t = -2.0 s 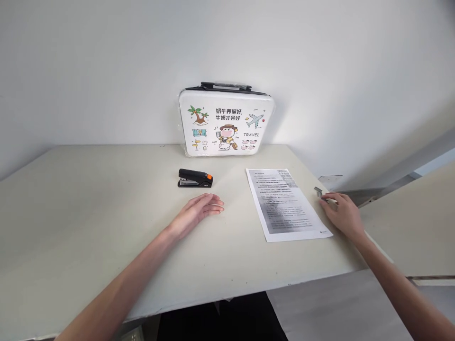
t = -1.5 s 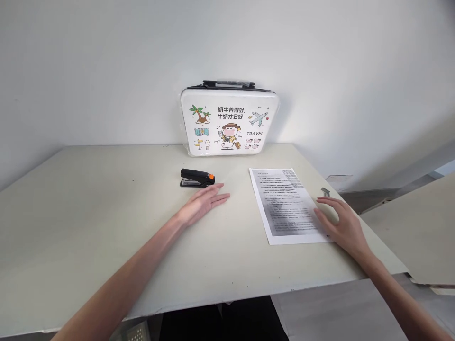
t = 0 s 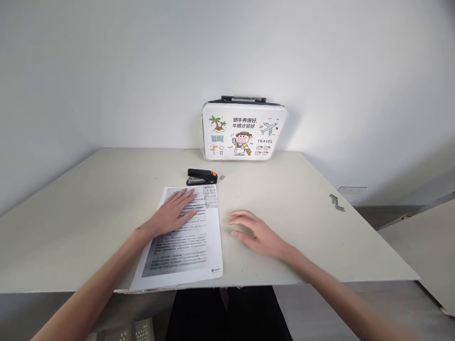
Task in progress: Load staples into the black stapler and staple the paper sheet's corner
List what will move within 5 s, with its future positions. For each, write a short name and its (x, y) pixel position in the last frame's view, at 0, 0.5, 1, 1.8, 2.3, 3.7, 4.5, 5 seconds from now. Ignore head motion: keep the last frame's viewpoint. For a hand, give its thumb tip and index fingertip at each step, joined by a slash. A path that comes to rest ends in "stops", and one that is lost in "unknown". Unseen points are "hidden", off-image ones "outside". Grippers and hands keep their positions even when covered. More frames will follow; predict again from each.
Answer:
black stapler with orange button: (202, 177) (202, 177) (202, 177) (202, 177) (202, 177) (247, 184) (261, 200) (261, 200)
printed paper sheet: (183, 235) (182, 233) (180, 231) (180, 231) (179, 230) (179, 224) stops
left hand: (197, 213)/(200, 198) (170, 179)/(171, 182) (166, 178)/(165, 183) (169, 177)/(167, 183) (175, 185)/(169, 184) (246, 183)/(242, 179) (252, 206)/(249, 201) (250, 203)/(248, 202)
right hand: (235, 234)/(228, 227) (256, 191)/(254, 199) (262, 184)/(272, 197) (263, 188)/(275, 195) (263, 189)/(275, 195) (271, 178)/(275, 189) (272, 184)/(265, 187) (269, 181)/(265, 188)

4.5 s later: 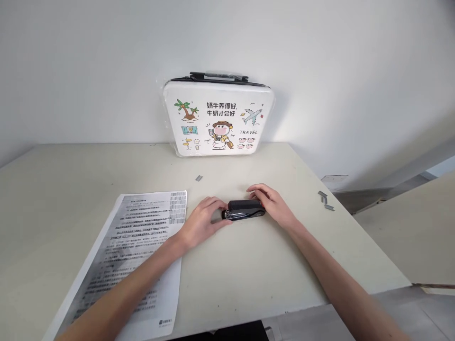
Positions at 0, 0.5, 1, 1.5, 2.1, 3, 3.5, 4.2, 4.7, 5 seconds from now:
black stapler with orange button: (244, 209) (243, 210) (242, 210) (241, 210) (242, 210) (242, 209) (242, 210) (241, 219) (233, 230) (234, 229)
strip of silver staples: (199, 178) (199, 178) (199, 178) (205, 188) (215, 205) (216, 212) (215, 214) (222, 233) hidden hidden
left hand: (232, 220)/(229, 214) (230, 217)/(227, 215) (209, 220)/(209, 213) (203, 180)/(201, 181) (215, 207)/(220, 205) (215, 214)/(218, 211) (216, 216)/(218, 215) (219, 236)/(217, 236) (224, 239)/(216, 234) (223, 238)/(212, 232)
right hand: (256, 190)/(248, 193) (253, 188)/(248, 195) (249, 191)/(246, 206) (249, 191)/(244, 205) (249, 190)/(243, 205) (249, 191)/(243, 204) (248, 191)/(242, 205) (246, 194)/(241, 207) (239, 206)/(233, 217) (234, 234)/(232, 223)

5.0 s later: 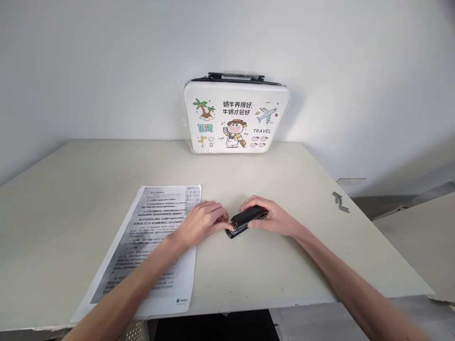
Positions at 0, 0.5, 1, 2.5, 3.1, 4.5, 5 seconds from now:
black stapler with orange button: (246, 220) (245, 218) (244, 218) (246, 212) (234, 215) stops
printed paper sheet: (151, 246) (151, 246) (177, 256) (211, 263) (202, 256) stops
left hand: (236, 227)/(225, 222) (155, 323)/(169, 259) (162, 318)/(204, 279) (242, 233)/(236, 199) stops
right hand: (246, 224)/(245, 214) (244, 225)/(245, 216) (242, 224)/(244, 215) (251, 196)/(246, 204) (226, 197)/(220, 201) (228, 201)/(222, 202) (228, 197)/(221, 200)

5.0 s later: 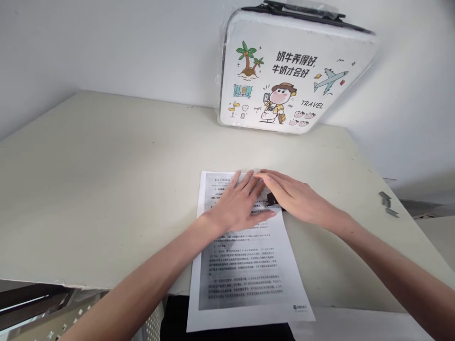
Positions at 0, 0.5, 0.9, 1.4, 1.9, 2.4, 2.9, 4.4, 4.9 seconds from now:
black stapler with orange button: (272, 199) (270, 200) (269, 200) (267, 201) (302, 197) (269, 198) (289, 200) (328, 222) (327, 221)
printed paper sheet: (245, 244) (245, 244) (245, 244) (245, 244) (245, 244) (245, 244) (245, 244) (229, 231) (228, 224)
left hand: (278, 215)/(270, 181) (278, 214)/(270, 181) (278, 213)/(270, 184) (277, 213)/(269, 182) (270, 214)/(268, 180) (274, 215)/(267, 180) (263, 210)/(258, 175) (207, 299)/(218, 263) (202, 272)/(206, 240)
right hand: (268, 177)/(253, 178) (264, 178)/(253, 183) (264, 178)/(252, 181) (265, 181)/(253, 178) (259, 184)/(250, 177) (266, 176)/(253, 180) (288, 204)/(288, 195) (344, 237)/(341, 218) (342, 236)/(338, 221)

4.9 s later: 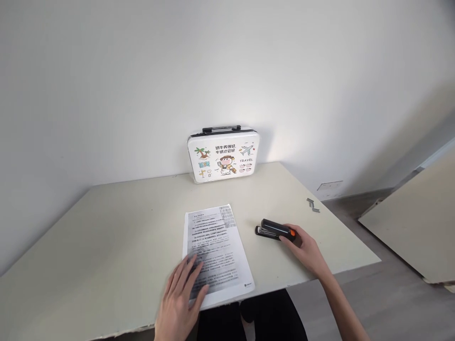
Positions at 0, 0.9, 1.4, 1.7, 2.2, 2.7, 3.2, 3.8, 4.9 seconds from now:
black stapler with orange button: (276, 230) (281, 231) (280, 232) (280, 233) (280, 233) (280, 232) (289, 226) (293, 224) (251, 258)
printed paper sheet: (215, 253) (215, 253) (215, 253) (215, 253) (215, 253) (218, 253) (252, 227) (279, 211) (283, 216)
left hand: (205, 288)/(203, 261) (206, 278)/(201, 263) (206, 280)/(199, 261) (204, 280)/(198, 261) (202, 280)/(198, 262) (204, 294)/(204, 269) (246, 270)/(247, 245) (277, 251)/(271, 229) (233, 267)/(233, 249)
right hand: (283, 236)/(283, 228) (289, 240)/(288, 231) (288, 240)/(288, 232) (288, 241)/(288, 232) (287, 241)/(286, 231) (287, 240)/(287, 233) (298, 235)/(296, 226) (301, 233)/(300, 224) (260, 265)/(258, 252)

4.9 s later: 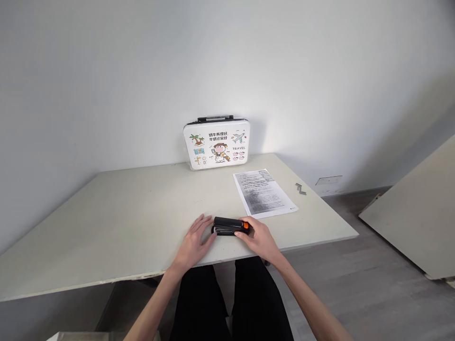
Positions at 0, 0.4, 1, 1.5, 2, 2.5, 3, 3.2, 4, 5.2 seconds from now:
black stapler with orange button: (230, 226) (231, 227) (230, 228) (230, 229) (230, 229) (230, 228) (230, 233) (231, 241) (242, 238) (254, 230)
left hand: (214, 233)/(216, 220) (215, 234)/(217, 225) (215, 238)/(216, 228) (210, 232)/(214, 222) (205, 232)/(212, 223) (198, 225)/(204, 221) (201, 218)/(214, 218) (210, 223)/(216, 220) (220, 225)/(225, 223) (227, 234)/(226, 223)
right hand: (238, 232)/(238, 223) (238, 231)/(238, 222) (246, 221)/(238, 221) (246, 220)/(239, 221) (246, 220)/(239, 222) (237, 232)/(237, 223) (249, 238)/(238, 233) (248, 245)/(235, 245) (257, 247)/(246, 248) (266, 239)/(265, 235)

